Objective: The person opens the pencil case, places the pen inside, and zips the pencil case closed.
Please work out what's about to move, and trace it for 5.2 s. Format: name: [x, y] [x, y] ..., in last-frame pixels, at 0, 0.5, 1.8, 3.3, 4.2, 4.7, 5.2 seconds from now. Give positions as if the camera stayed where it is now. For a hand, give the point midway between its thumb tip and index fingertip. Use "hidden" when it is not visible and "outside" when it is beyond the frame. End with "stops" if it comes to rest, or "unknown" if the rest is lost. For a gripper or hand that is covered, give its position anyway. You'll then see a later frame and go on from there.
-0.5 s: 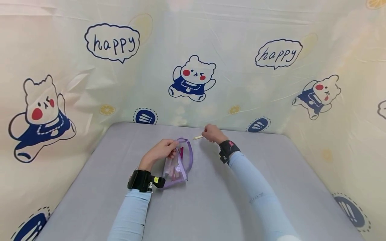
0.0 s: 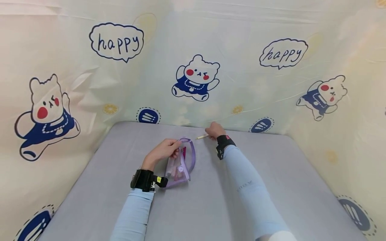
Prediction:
cream-colored pen: [204, 136] [203, 136] [210, 134] [196, 153] hidden hidden hidden
right hand: [203, 134] [203, 135] [205, 133] [190, 153] [182, 157] [184, 156] [189, 172]

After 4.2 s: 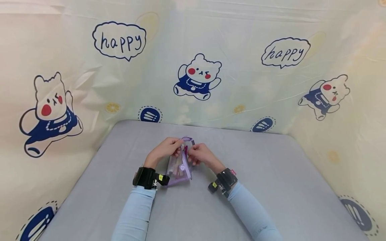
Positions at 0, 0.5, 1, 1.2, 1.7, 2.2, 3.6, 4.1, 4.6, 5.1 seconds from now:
left hand: [176, 146] [176, 146] [177, 147] [178, 147] [176, 143] [182, 162] [185, 183] [184, 186] [184, 189] [185, 192]
right hand: [183, 155] [185, 155] [190, 170] [189, 177] [187, 185] [191, 186] [191, 183] [192, 177] [195, 165] [197, 156]

